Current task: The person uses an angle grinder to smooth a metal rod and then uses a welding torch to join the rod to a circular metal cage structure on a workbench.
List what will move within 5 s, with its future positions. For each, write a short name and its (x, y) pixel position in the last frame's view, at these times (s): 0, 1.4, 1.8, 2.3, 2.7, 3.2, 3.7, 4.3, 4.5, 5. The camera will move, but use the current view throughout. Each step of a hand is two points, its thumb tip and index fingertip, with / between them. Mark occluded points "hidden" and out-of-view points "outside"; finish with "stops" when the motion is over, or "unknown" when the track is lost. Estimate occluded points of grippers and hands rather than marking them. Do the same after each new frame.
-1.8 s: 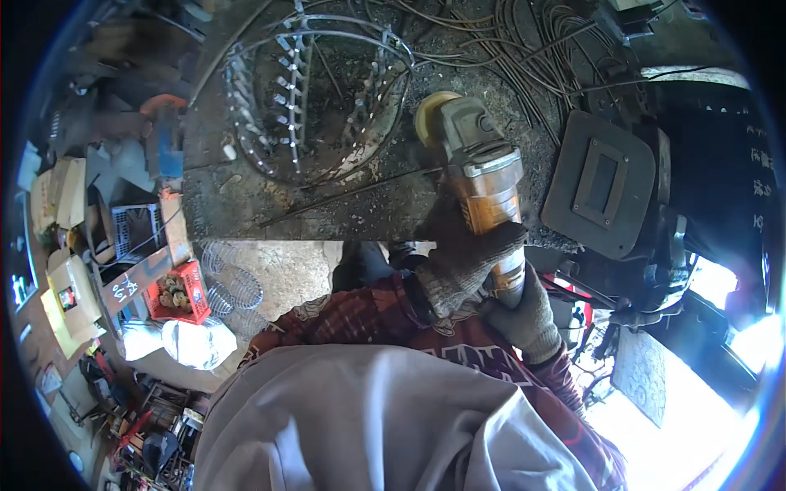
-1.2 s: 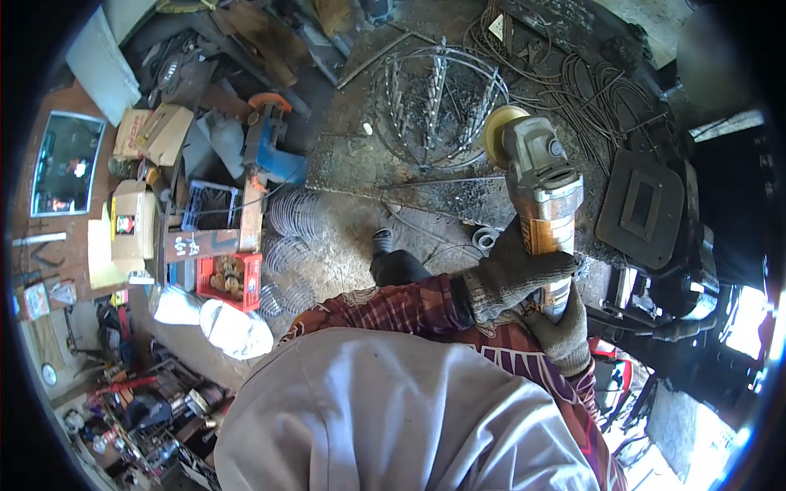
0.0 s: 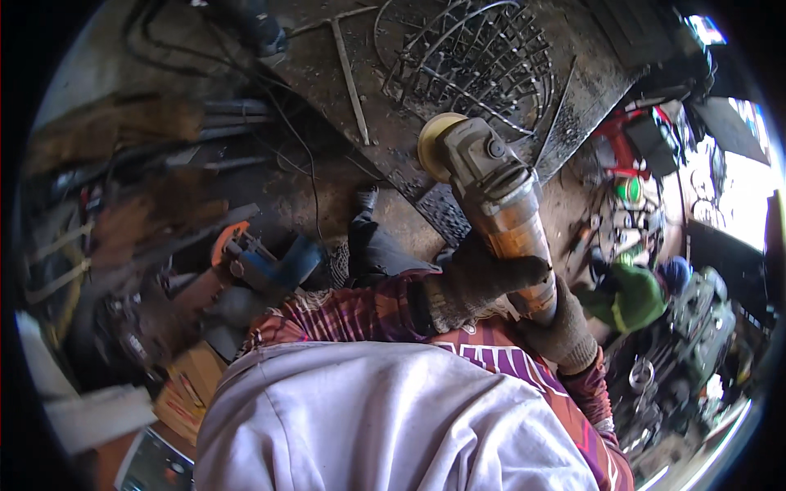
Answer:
orange angle grinder: (504, 215) (447, 227) (447, 228) (446, 225) (445, 223) (450, 227) (445, 221) (448, 227) (442, 217) (446, 221)
left hand: (539, 271)/(534, 227) (457, 278)/(465, 242) (460, 279)/(462, 244) (463, 274)/(462, 238) (462, 272)/(465, 239) (463, 279)/(463, 243) (462, 272)/(464, 240) unknown
right hand: (509, 326)/(530, 268) (418, 333)/(453, 293) (419, 334)/(454, 293) (423, 332)/(456, 291) (420, 328)/(456, 289) (420, 333)/(456, 294) (422, 328)/(459, 289) stops

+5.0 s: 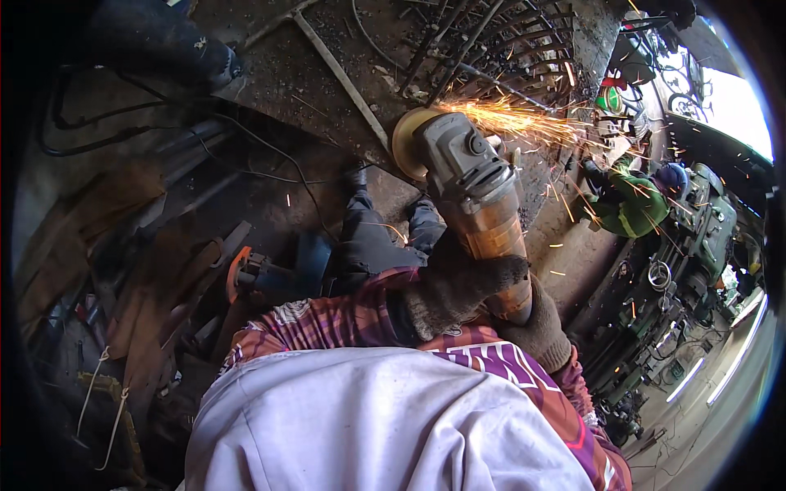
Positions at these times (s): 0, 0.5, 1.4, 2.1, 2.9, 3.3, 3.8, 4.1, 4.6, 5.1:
orange angle grinder: (481, 211) (479, 206) (485, 203) (538, 191) (614, 135) (609, 101) (589, 20) outside outside outside
left hand: (518, 274)/(508, 236) (520, 268)/(508, 229) (522, 262)/(511, 222) (579, 275)/(563, 204) (638, 191)/(621, 157) (619, 195)/(611, 159) (499, 165)/(482, 146) (483, 163)/(457, 141) (488, 171)/(466, 147) (513, 176)/(495, 152)
right hand: (485, 322)/(505, 269) (485, 317)/(504, 266) (486, 318)/(506, 266) (517, 302)/(547, 257) (573, 239)/(594, 210) (608, 203)/(601, 181) (613, 102)/(601, 91) (605, 71)/(595, 67) (604, 60)/(593, 57) (609, 65)/(609, 59)

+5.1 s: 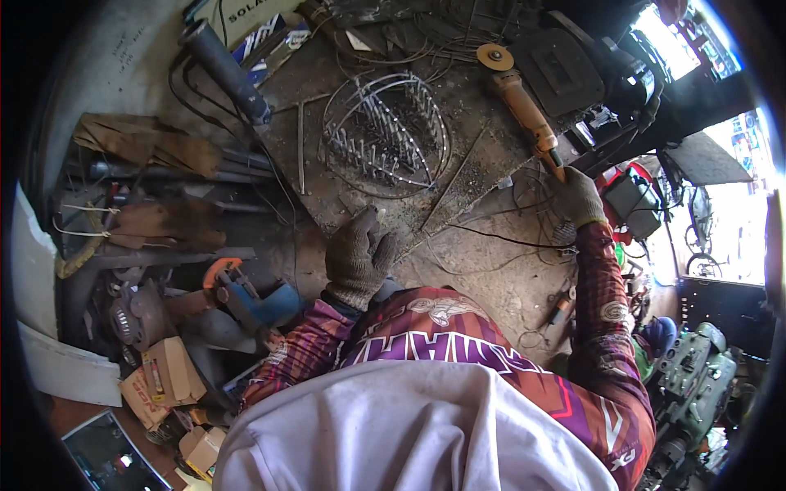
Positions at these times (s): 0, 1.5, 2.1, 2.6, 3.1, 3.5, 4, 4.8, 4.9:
thin straight metal rod: (453, 178) (453, 178) (453, 178) (456, 172) (449, 213) (303, 118) (313, 97) (332, 87) (332, 89)
left hand: (393, 237)/(377, 211) (429, 220)/(425, 205) (426, 226)/(420, 198) (428, 235)/(421, 217) (420, 277)/(418, 266) (311, 216)/(308, 213) (294, 130)/(289, 123) (343, 98)/(326, 99) (342, 100)/(326, 100)
right hand: (548, 177)/(558, 176) (561, 184)/(561, 155) (554, 149)/(559, 124) (495, 181)/(492, 153) (487, 152)/(488, 128) (486, 153)/(488, 127) (482, 156)/(482, 133) stops

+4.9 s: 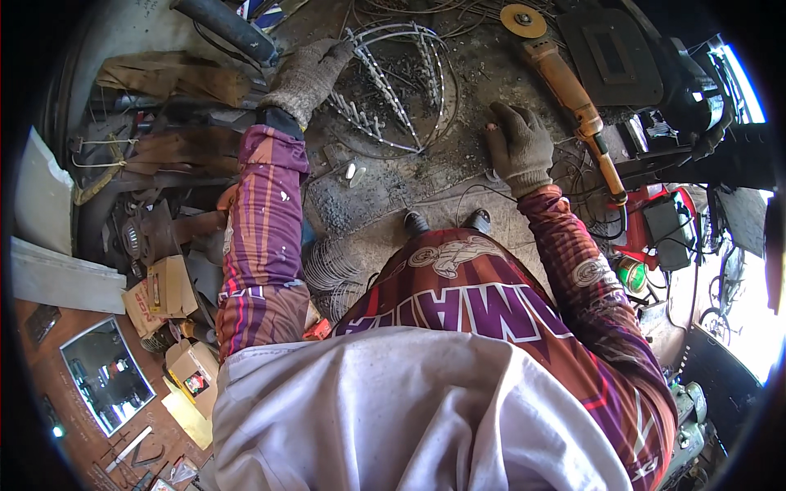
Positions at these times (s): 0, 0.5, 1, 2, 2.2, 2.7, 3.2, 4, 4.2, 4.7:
thin straight metal rod: (340, 37) (314, 47) (322, 42) (340, 33) (340, 26) (348, 24) (347, 16) (345, 26) stops
welding torch (electrode holder): (710, 137) (710, 137) (693, 141) (728, 252) (707, 285) (594, 240) (523, 223) (512, 211) (504, 202) (467, 195)
left hand: (345, 49)/(335, 47) (334, 49)/(330, 45) (312, 57)/(305, 52) (326, 57)/(312, 53) (337, 55)/(332, 52) (360, 47)/(361, 44) (325, 35)/(328, 24) (352, 60)/(349, 51) (352, 60)/(344, 49) (353, 58)/(344, 42)
right hand: (493, 127)/(496, 104) (509, 128)/(520, 104) (693, 156)/(686, 160) (720, 258)/(721, 249) (686, 308)/(685, 292) (576, 274)/(570, 261) (498, 259)/(499, 254) (492, 246)/(500, 230) (486, 241)/(495, 225) (448, 244)/(468, 221)

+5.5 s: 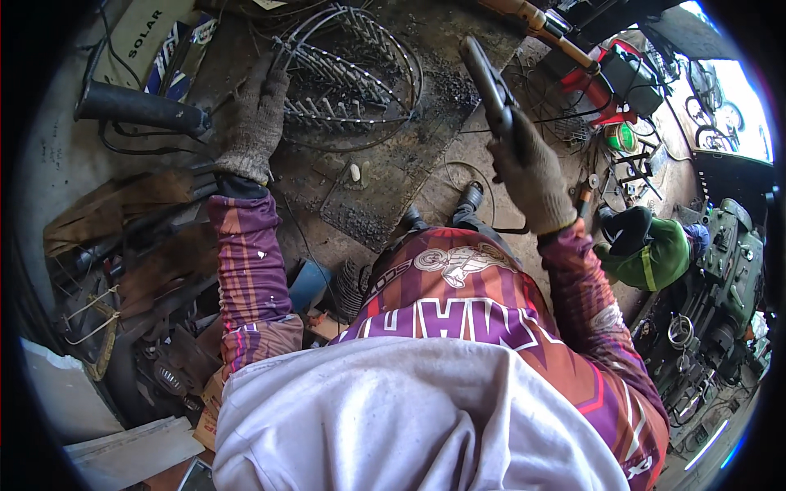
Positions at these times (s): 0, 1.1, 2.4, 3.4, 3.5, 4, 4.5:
welding torch (electrode holder): (490, 92) (442, 33) (447, 46) (476, 44) (477, 44) (450, 31) (432, 31)
right hand: (494, 140)/(506, 115) (449, 61)/(461, 52) (458, 80)/(470, 73) (482, 88)/(495, 66) (484, 89)/(497, 67) (461, 65)/(474, 45) (444, 56)/(454, 44)

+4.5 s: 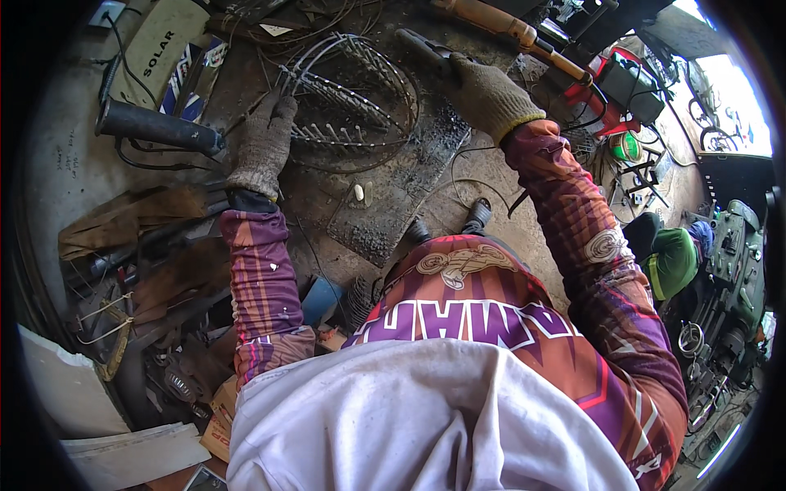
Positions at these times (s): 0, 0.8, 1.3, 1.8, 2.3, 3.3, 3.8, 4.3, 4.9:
thin straight metal rod: (267, 77) (263, 75) (264, 78) (266, 75) (265, 71) (265, 115) stops
welding torch (electrode holder): (430, 54) (430, 63) (452, 28) (453, 57) (462, 57) (490, 137) (403, 163) (381, 187) (365, 186)
left hand: (292, 97)/(279, 92) (292, 99)/(279, 91) (293, 97)/(282, 91) (286, 96)/(279, 95) (288, 93)/(287, 93) (390, 204)/(352, 177) (398, 248)/(389, 231) (382, 270)/(372, 260) (386, 265)/(378, 256)
right hand: (441, 79)/(452, 66) (444, 83)/(461, 79) (461, 58)/(469, 44) (462, 88)/(472, 70) (475, 92)/(482, 77) (498, 197)/(493, 173) (444, 201)/(433, 154) (421, 198)/(407, 190) (409, 196)/(393, 181)

